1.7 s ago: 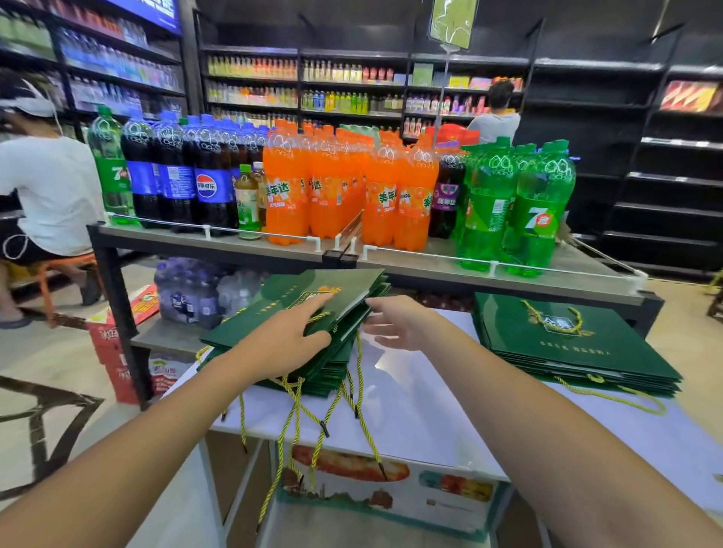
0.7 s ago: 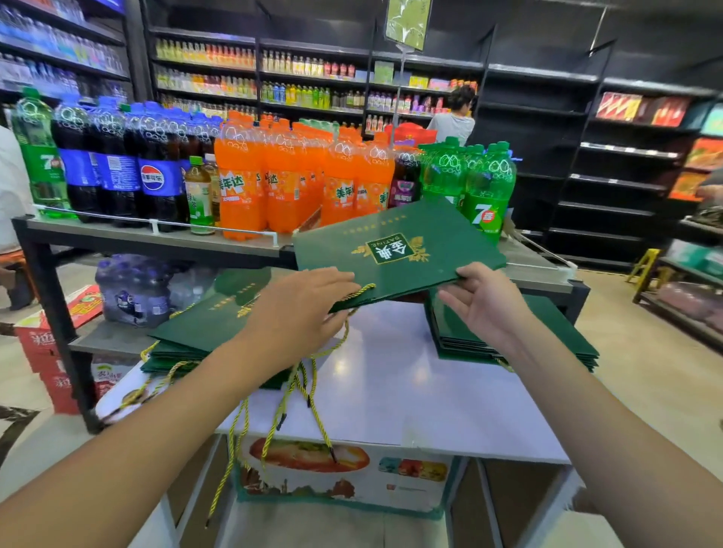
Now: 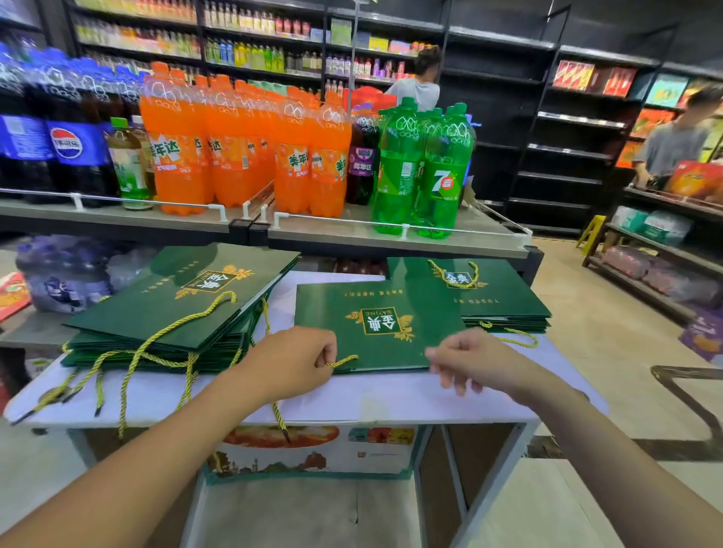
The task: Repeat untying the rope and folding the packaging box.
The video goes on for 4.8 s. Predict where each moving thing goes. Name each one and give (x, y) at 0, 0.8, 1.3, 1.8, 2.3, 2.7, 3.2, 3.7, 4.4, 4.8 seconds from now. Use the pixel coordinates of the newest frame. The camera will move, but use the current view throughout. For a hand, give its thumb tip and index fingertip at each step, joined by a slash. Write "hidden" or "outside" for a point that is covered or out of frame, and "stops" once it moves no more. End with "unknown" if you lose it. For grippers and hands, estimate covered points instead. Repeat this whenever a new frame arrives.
green paper gift bag with yellow rope handles: (378, 324) (373, 320) (357, 334) (344, 342) stops
left hand: (323, 365)/(325, 366) (402, 335)/(415, 309) (386, 386)/(387, 368) (374, 397)/(380, 366) (374, 393)/(380, 369) (373, 388)/(379, 370) (363, 361)/(372, 355) (359, 357)/(366, 351) (367, 369)/(372, 358) (345, 371)/(320, 315)
right hand: (428, 354)/(439, 377) (393, 357)/(387, 364) (414, 334)/(403, 350) (409, 372)/(404, 367) (393, 369)/(391, 368) (389, 376)/(389, 378) (407, 349)/(406, 338) (385, 358)/(374, 368) (387, 342)/(398, 374) (372, 345)/(368, 329)

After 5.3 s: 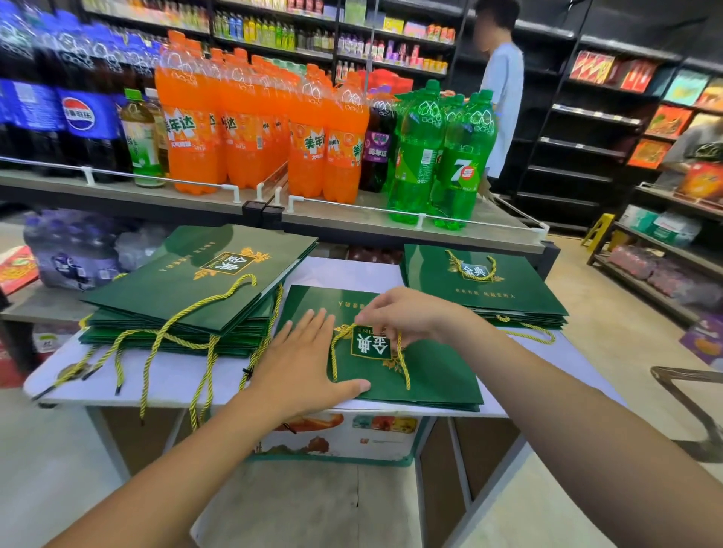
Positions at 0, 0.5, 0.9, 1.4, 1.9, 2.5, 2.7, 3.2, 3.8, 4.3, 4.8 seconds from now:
green paper gift bag with yellow rope handles: (375, 346) (370, 349) (371, 350) (377, 345) (394, 317) (313, 258) (312, 189) (411, 283) (407, 338) (404, 341) (395, 345)
left hand: (368, 380)/(334, 309) (365, 381)/(332, 318) (365, 380)/(331, 320) (368, 370)/(352, 305) (425, 297)/(410, 313) (301, 155)/(295, 160) (248, 65)/(257, 75) (330, 282)/(340, 268) (347, 353)/(366, 338) stops
right hand: (358, 320)/(363, 325) (352, 314)/(362, 319) (354, 316)/(362, 319) (452, 317)/(463, 305) (486, 274)/(471, 272) (374, 183)/(355, 168) (407, 222)/(419, 194) (480, 297)/(494, 274) (488, 349)/(476, 327) (467, 418)/(456, 406) (401, 339)/(386, 333)

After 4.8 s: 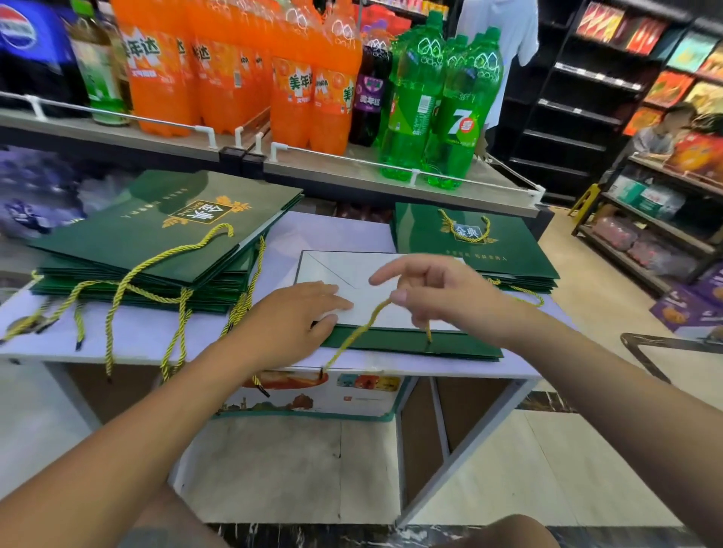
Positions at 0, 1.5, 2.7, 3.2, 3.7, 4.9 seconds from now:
green paper gift bag with yellow rope handles: (384, 303) (396, 326) (388, 315) (396, 318) stops
left hand: (334, 314)/(352, 301) (356, 366)/(364, 316) (350, 343)/(348, 328) (350, 346)/(346, 329) (351, 345)/(347, 330) (356, 346)/(365, 306)
right hand: (392, 295)/(375, 289) (375, 331)/(359, 330) (370, 331)/(355, 314) (366, 347)/(355, 350) (360, 355)/(350, 370) (392, 321)/(388, 319)

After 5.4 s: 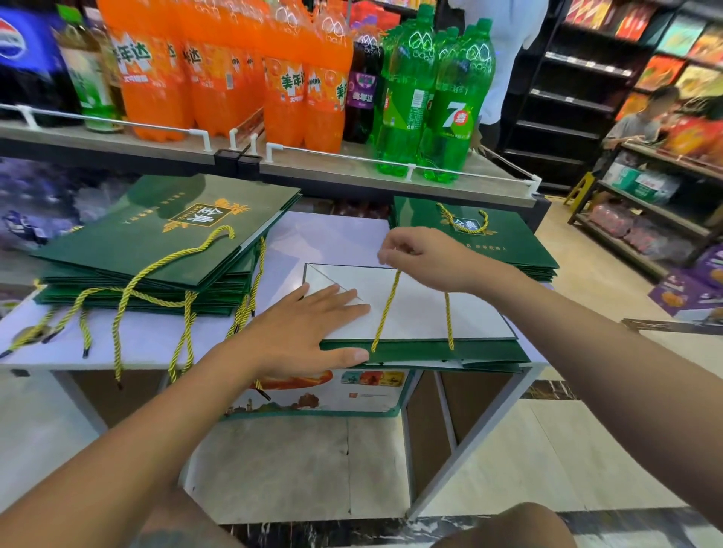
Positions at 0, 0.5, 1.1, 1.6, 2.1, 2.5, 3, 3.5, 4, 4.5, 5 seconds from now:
green paper gift bag with yellow rope handles: (407, 314) (396, 315) (401, 314) (430, 207) (428, 273) (386, 306) (386, 315) (384, 319) (379, 320) stops
left hand: (363, 350)/(369, 301) (365, 361)/(373, 307) (361, 334)/(362, 306) (308, 202)/(305, 177) (322, 278)/(324, 259) (303, 287)/(312, 274) (321, 301)/(311, 274) (321, 310)/(311, 287) (380, 312)/(363, 277) (378, 316)/(361, 279) (368, 310)/(356, 280)
right hand: (380, 249)/(389, 265) (370, 269)/(402, 292) (387, 376)/(377, 328) (468, 201)/(473, 215) (450, 298)/(447, 302) (417, 351)/(395, 373) (413, 366)/(417, 400) (419, 339)/(435, 373) (390, 311)/(406, 275) (386, 319)/(401, 282) (410, 297)/(419, 277)

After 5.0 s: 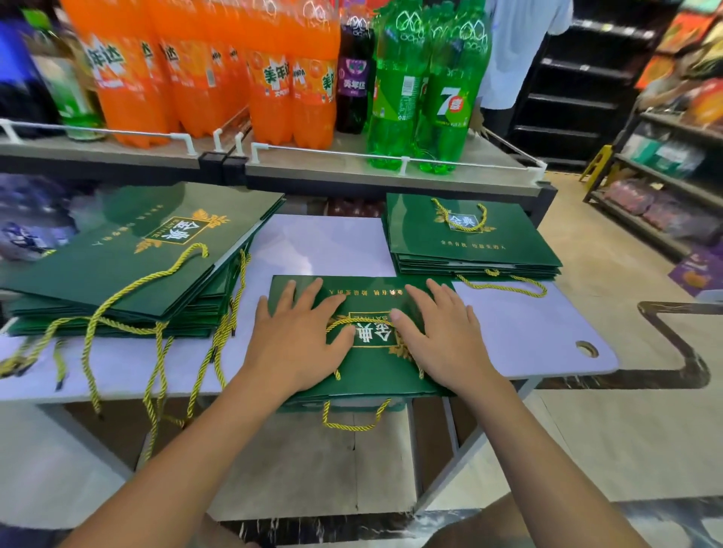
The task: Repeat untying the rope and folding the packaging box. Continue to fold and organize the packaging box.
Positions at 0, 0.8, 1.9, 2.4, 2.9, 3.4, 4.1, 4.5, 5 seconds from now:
green paper gift bag with yellow rope handles: (364, 336) (415, 268) (462, 223) (468, 225) stops
green paper gift bag with yellow rope handles: (147, 242) (147, 242) (147, 242) (147, 242) (147, 242) (147, 242) (147, 242) (187, 242) (240, 233)
left hand: (352, 325)/(342, 290) (294, 274)/(294, 246) (394, 239)/(383, 213) (402, 247)/(385, 205) (426, 257)/(411, 224) (427, 262)/(408, 227) (294, 230)/(285, 183) (231, 283)/(221, 233) (220, 299)/(175, 286)
right hand: (396, 310)/(409, 284) (523, 267)/(525, 234) (521, 236)/(539, 224) (526, 237)/(540, 230) (504, 263)/(522, 235) (506, 258)/(523, 239) (372, 253)/(371, 227) (329, 282)/(323, 265) (343, 223)/(329, 210)

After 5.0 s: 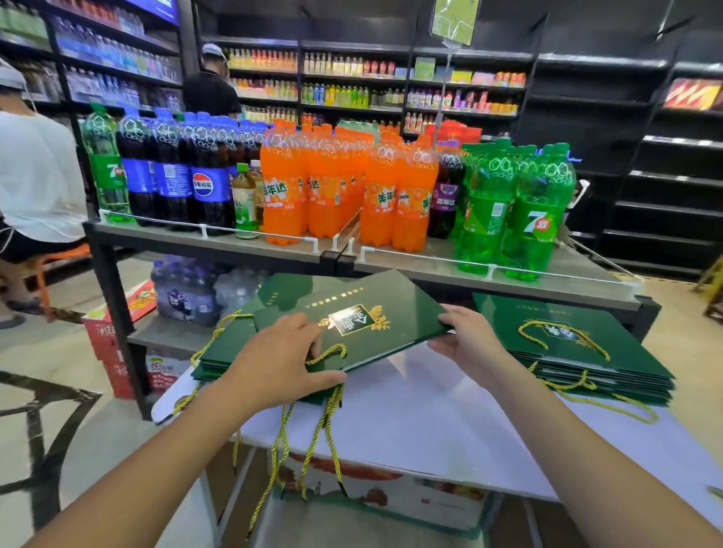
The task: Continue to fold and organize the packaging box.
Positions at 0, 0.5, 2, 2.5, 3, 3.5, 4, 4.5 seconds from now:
green paper gift bag with yellow rope handles: (350, 320) (457, 351) (418, 387) (412, 389) (410, 390) stops
left hand: (346, 374)/(315, 359) (435, 352)/(435, 351) (439, 441)/(441, 396) (431, 442)/(433, 397) (425, 441)/(428, 397) (426, 436)/(427, 399) (425, 428)/(428, 397) (423, 423)/(427, 399)
right hand: (442, 322)/(430, 310) (567, 380)/(568, 362) (479, 387)/(482, 399) (471, 387)/(473, 392) (461, 390)/(458, 393) (442, 421)/(444, 411) (447, 419)/(440, 405) (442, 415)/(431, 397)

